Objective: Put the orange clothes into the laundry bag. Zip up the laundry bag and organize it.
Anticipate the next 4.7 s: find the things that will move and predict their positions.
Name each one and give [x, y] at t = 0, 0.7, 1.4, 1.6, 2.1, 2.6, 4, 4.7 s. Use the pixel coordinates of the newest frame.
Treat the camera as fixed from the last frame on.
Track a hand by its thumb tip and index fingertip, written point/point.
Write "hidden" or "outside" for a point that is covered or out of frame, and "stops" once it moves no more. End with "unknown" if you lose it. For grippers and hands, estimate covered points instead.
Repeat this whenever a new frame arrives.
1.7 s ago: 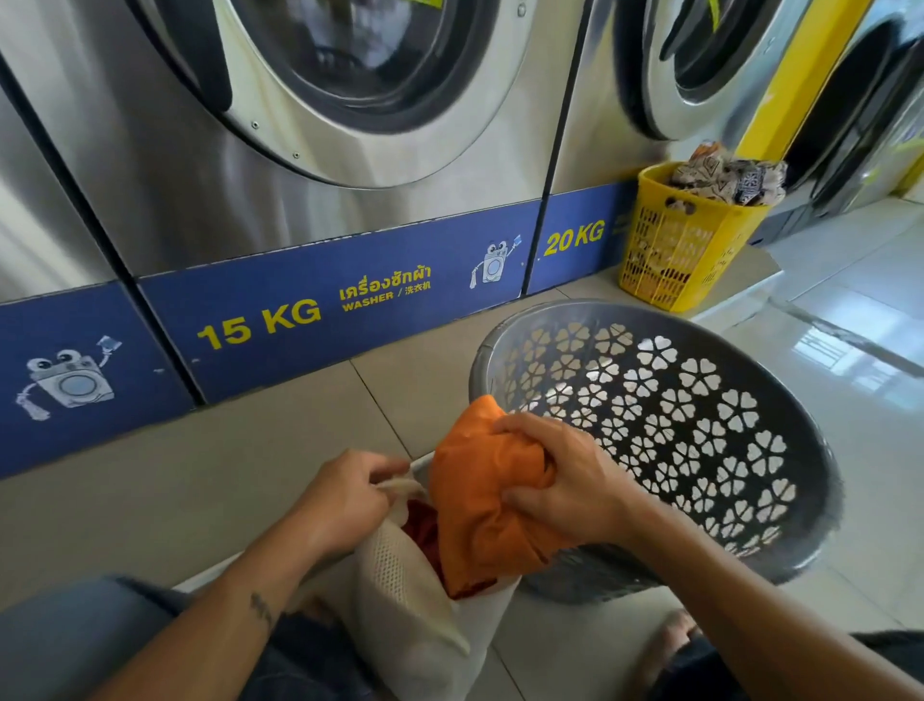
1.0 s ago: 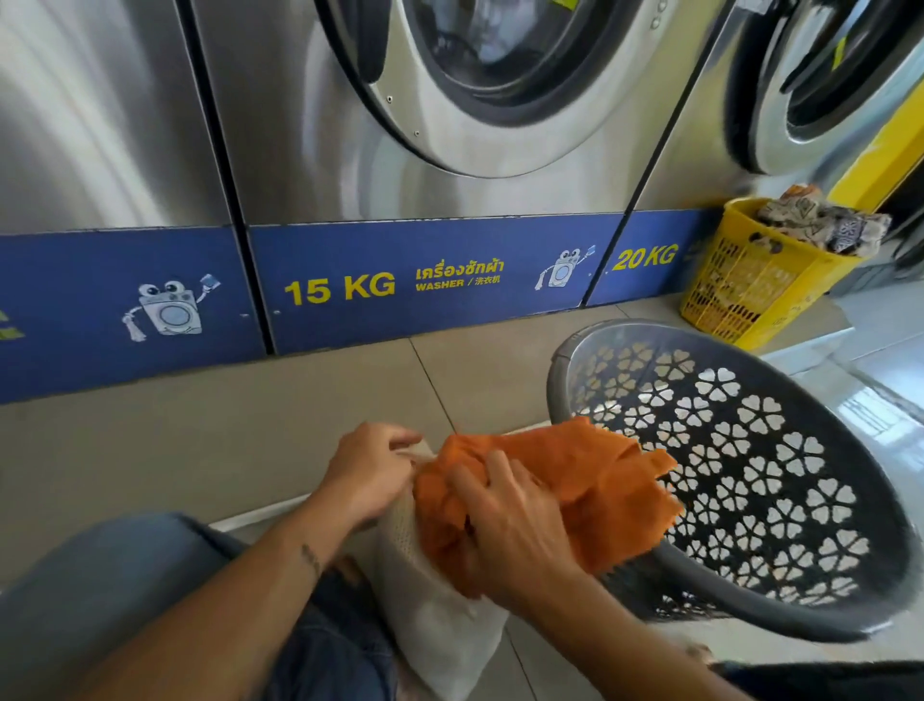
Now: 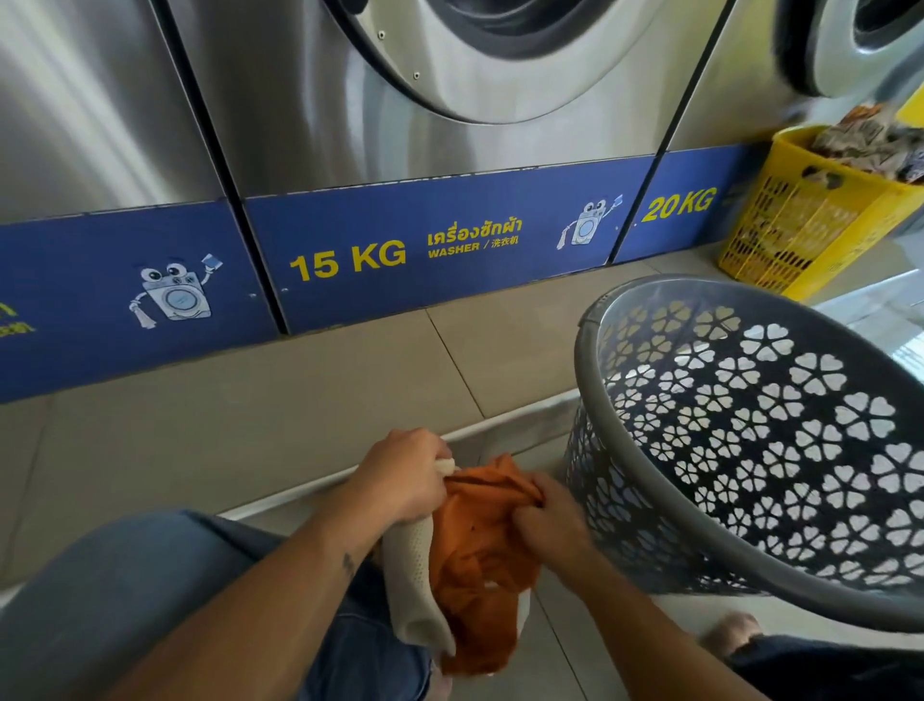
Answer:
orange garment: [481, 556] [490, 537] [448, 521] [470, 504] [451, 492] [455, 486] [448, 518] [454, 545]
white mesh laundry bag: [419, 578] [443, 565] [438, 604] [425, 590] [438, 579] [433, 576] [443, 569] [460, 592]
left hand: [445, 475]/[455, 461] [438, 480]/[459, 459] [424, 498]/[451, 450] [434, 467]/[453, 437] [420, 458]/[434, 423] [421, 465]/[445, 425] [426, 458]/[437, 421] [454, 484]/[467, 475]
right hand: [520, 521]/[509, 499] [492, 512]/[483, 455] [460, 543]/[449, 506] [439, 599]/[423, 519] [441, 577]/[438, 497] [449, 568]/[426, 500] [444, 459]/[437, 460] [474, 481]/[471, 486]

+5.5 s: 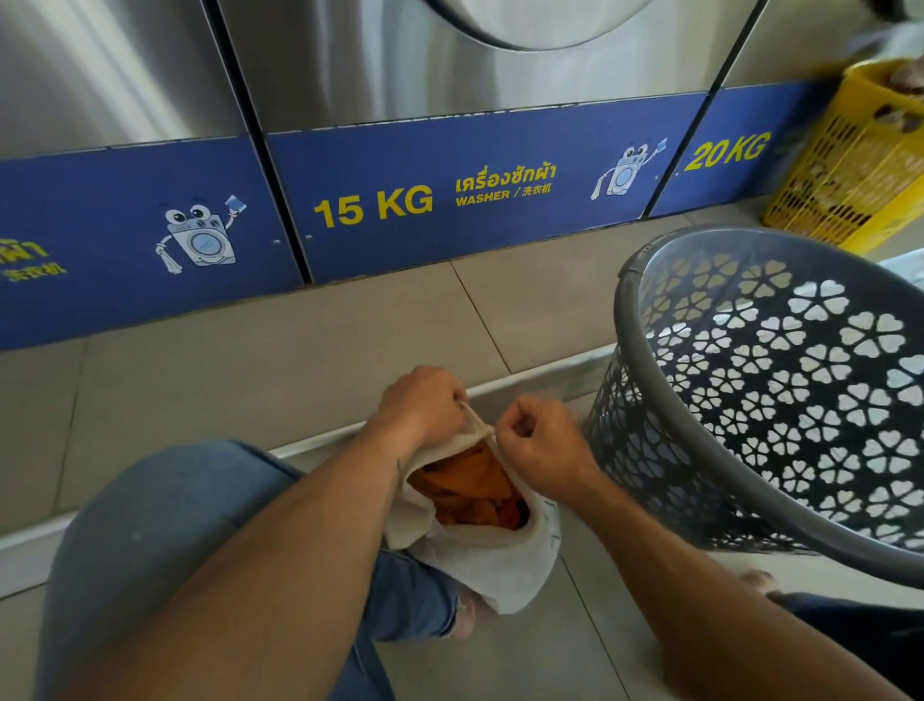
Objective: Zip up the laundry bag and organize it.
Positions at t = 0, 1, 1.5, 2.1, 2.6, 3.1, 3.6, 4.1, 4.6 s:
white mesh laundry bag: [484, 538] [474, 500] [469, 477] [477, 479] [479, 478] stops
left hand: [464, 408]/[468, 412] [479, 419]/[495, 432] [498, 500]/[478, 456] [491, 454]/[505, 436] [503, 479]/[509, 436] [500, 474]/[504, 433] [486, 457]/[489, 425] [482, 449]/[486, 422] [505, 464]/[489, 426]
right hand: [504, 432]/[503, 438] [521, 498]/[516, 499] [514, 550]/[507, 527] [512, 536]/[507, 524] [505, 528]/[509, 510] [509, 522]/[494, 502] [487, 541]/[488, 504] [474, 538]/[472, 499] [495, 530]/[489, 497]

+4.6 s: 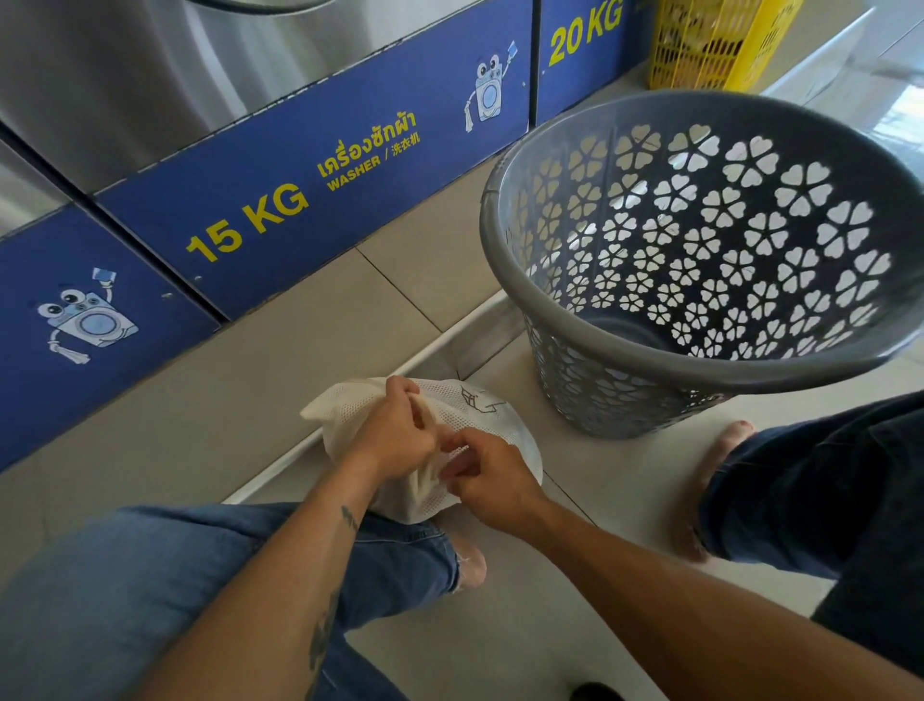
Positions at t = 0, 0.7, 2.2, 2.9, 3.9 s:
white mesh laundry bag: [430, 441] [435, 439] [406, 507] [406, 516] [273, 342]
left hand: [444, 420]/[420, 391] [419, 433]/[426, 394] [386, 531]/[349, 477] [352, 519]/[353, 491] [254, 374]/[209, 321]
right hand: [456, 483]/[438, 456] [436, 482]/[435, 495] [457, 487]/[463, 419] [433, 492]/[435, 435] [307, 335]/[303, 283]

